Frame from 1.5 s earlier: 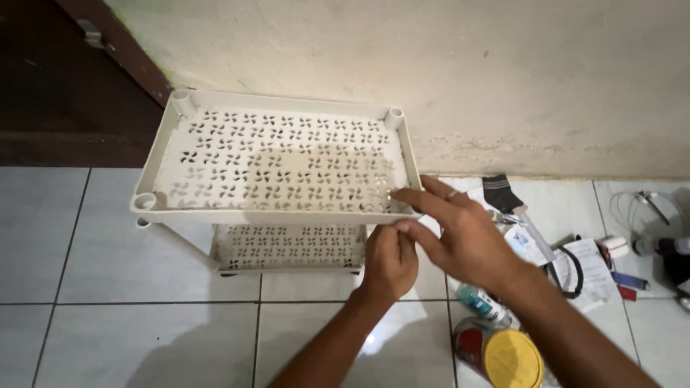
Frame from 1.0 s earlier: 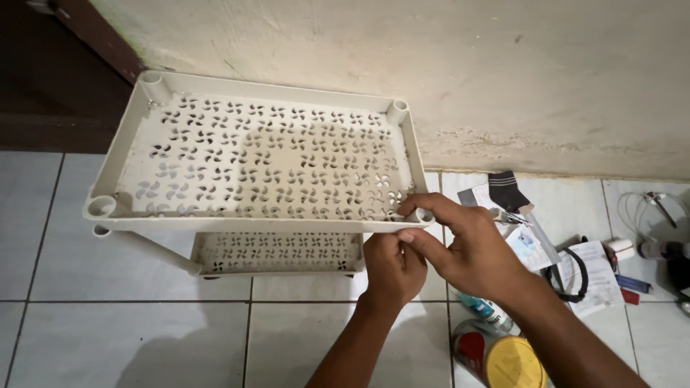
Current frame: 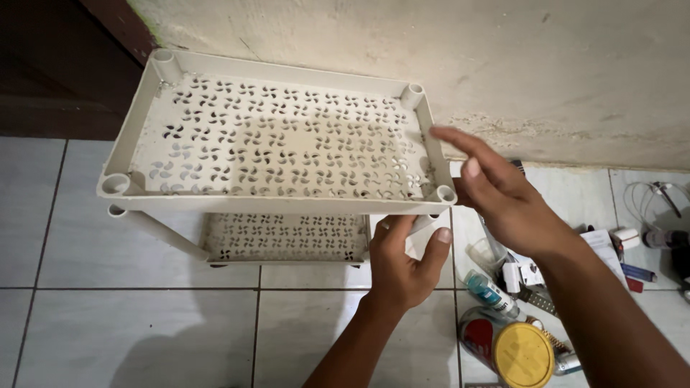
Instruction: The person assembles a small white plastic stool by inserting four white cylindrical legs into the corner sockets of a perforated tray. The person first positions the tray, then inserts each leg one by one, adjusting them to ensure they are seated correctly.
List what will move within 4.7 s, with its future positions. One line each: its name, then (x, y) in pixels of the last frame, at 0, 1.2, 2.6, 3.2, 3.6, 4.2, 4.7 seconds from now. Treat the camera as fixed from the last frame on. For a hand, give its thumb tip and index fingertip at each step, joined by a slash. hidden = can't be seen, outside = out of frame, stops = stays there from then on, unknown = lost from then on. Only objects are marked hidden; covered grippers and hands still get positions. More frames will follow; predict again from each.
white perforated plastic tray: (285, 138) (322, 128) (314, 131) (320, 128) (329, 122) (329, 149) (329, 165)
white rack base with four tube legs: (287, 236) (299, 219) (303, 222) (305, 220) (300, 215) (315, 237) (326, 237)
left hand: (444, 230)/(437, 198) (190, 198)/(206, 183) (179, 145)/(175, 106) (144, 139)/(170, 116) (132, 170)/(204, 155) (190, 141)/(198, 125) (192, 120)/(207, 106)
right hand: (467, 164)/(436, 138) (424, 215)/(417, 209) (437, 198)/(426, 209) (473, 179)/(440, 200) (490, 169)/(450, 199) (497, 114)/(488, 109) (473, 129)/(445, 129)

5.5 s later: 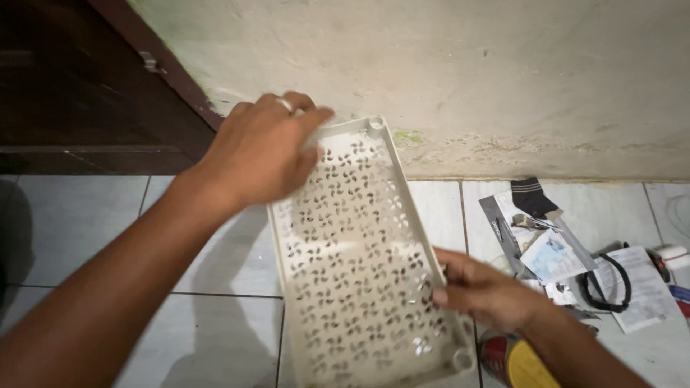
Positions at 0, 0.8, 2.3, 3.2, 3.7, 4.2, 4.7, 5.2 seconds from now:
white perforated plastic tray: (361, 259) (337, 228) (340, 202) (354, 200) (342, 206) (336, 209) (349, 210) (360, 218)
white rack base with four tube legs: hidden hidden (304, 281) (325, 274) (317, 279) (308, 280) hidden hidden
left hand: (310, 153)/(322, 114) (247, 384)/(240, 316) (217, 250)/(246, 236) (239, 247)/(250, 227) (226, 247)/(246, 219) (213, 252)/(241, 223) (237, 260)/(249, 235) (243, 267)/(253, 248)
right hand: (429, 297)/(400, 251) (329, 314)/(324, 280) (243, 259)/(202, 217) (238, 264)/(183, 225) (233, 267)/(177, 228) (230, 266)/(176, 226) (237, 277)/(178, 232) (270, 293)/(192, 262)

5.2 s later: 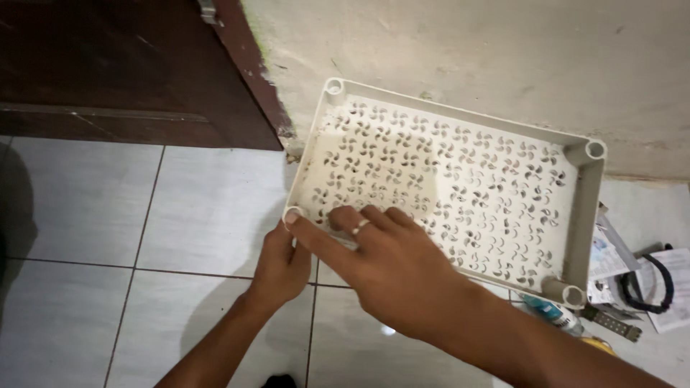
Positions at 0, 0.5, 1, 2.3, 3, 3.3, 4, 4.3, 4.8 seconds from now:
white perforated plastic tray: (444, 192) (424, 224) (457, 207) (462, 201) (461, 202) (453, 215) (453, 239) (461, 232) (491, 201)
white rack base with four tube legs: hidden hidden hidden (438, 289) (435, 295) (445, 305) hidden hidden hidden
left hand: (308, 231)/(317, 213) (351, 300)/(347, 279) (511, 344)/(501, 278) (575, 312)/(594, 311) (589, 312)/(596, 315) (581, 321)/(595, 317) (556, 313)/(574, 296) (556, 315)/(567, 296) (533, 313)/(535, 290)
right hand: (360, 255)/(295, 217) (563, 322)/(558, 275) (591, 289)/(582, 275) (592, 307)/(605, 295) (592, 313)/(612, 297) (596, 323)/(602, 300) (610, 338)/(624, 321) (617, 339)/(636, 326) (628, 334)/(657, 325)

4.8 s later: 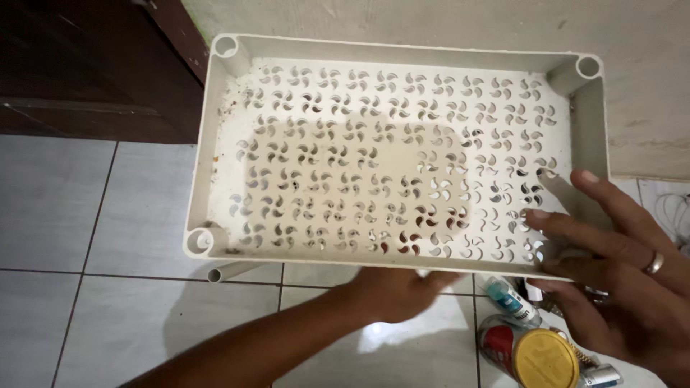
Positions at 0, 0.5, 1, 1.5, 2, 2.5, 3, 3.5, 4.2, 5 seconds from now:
white perforated plastic tray: (399, 158) (446, 133) (430, 128) (423, 102) (412, 105) (447, 74) (543, 20) outside hidden hidden
left hand: (456, 273)/(460, 250) (251, 177)/(271, 126) (255, 160)/(256, 111) (272, 154)/(255, 101) (251, 171)/(233, 122) (252, 76)/(257, 33) outside outside unknown
right hand: (533, 282)/(558, 268) (566, 270)/(588, 261) outside/(643, 135) (579, 157)/(601, 115) (635, 138)/(637, 102) outside outside unknown

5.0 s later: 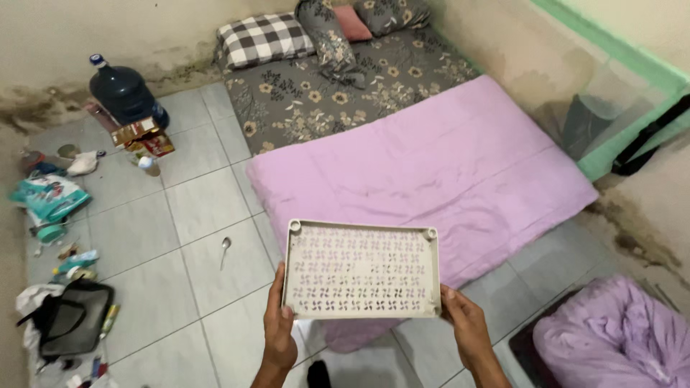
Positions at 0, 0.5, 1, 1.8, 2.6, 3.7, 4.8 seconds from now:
white perforated plastic tray: (362, 269) (378, 241) (376, 235) (374, 261) (378, 262) (373, 274) (373, 274)
left hand: (288, 302)/(282, 266) (333, 266)/(317, 254) (339, 253)/(325, 256) (347, 274)/(331, 283) (353, 272)/(333, 283) (355, 253)/(328, 258) outside
right hand: (448, 287)/(434, 282) (437, 232)/(429, 243) (416, 220)/(419, 220) (405, 246)/(403, 248) (409, 251)/(408, 249) (400, 227)/(392, 227) (280, 371)/(263, 362)

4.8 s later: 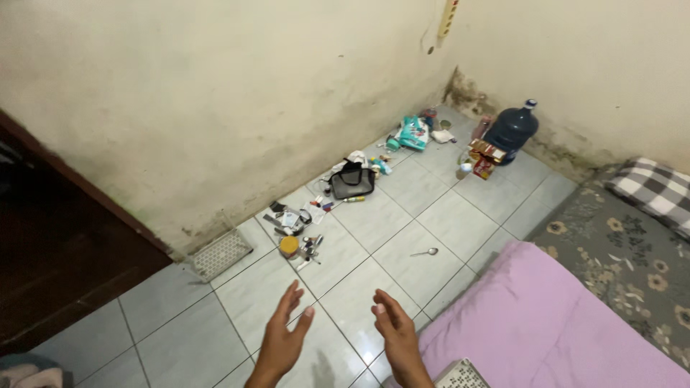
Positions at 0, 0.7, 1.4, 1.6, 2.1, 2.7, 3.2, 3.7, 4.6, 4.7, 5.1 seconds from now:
white rack base with four tube legs: (221, 254) (221, 254) (221, 254) (221, 254) (221, 254) (221, 254) (221, 254) (270, 251) (264, 260) (268, 259) (283, 258)
left hand: (312, 309)/(295, 280) (265, 293)/(240, 280) (217, 263)/(189, 250) (201, 255)/(175, 243) (199, 254)/(169, 241) (203, 251)/(185, 238) (173, 250)/(169, 243) (220, 302)/(215, 290) (232, 289)/(208, 283) (233, 289)/(202, 281) (244, 293)/(214, 278)
right hand: (380, 305)/(378, 292) (320, 254)/(315, 244) (268, 226)/(266, 217) (253, 224)/(253, 214) (240, 222)/(239, 207) (251, 213)/(249, 205) (232, 244)/(226, 233) (200, 295)/(194, 294) (198, 244)/(211, 259) (199, 241)/(215, 256) (191, 247)/(208, 259)

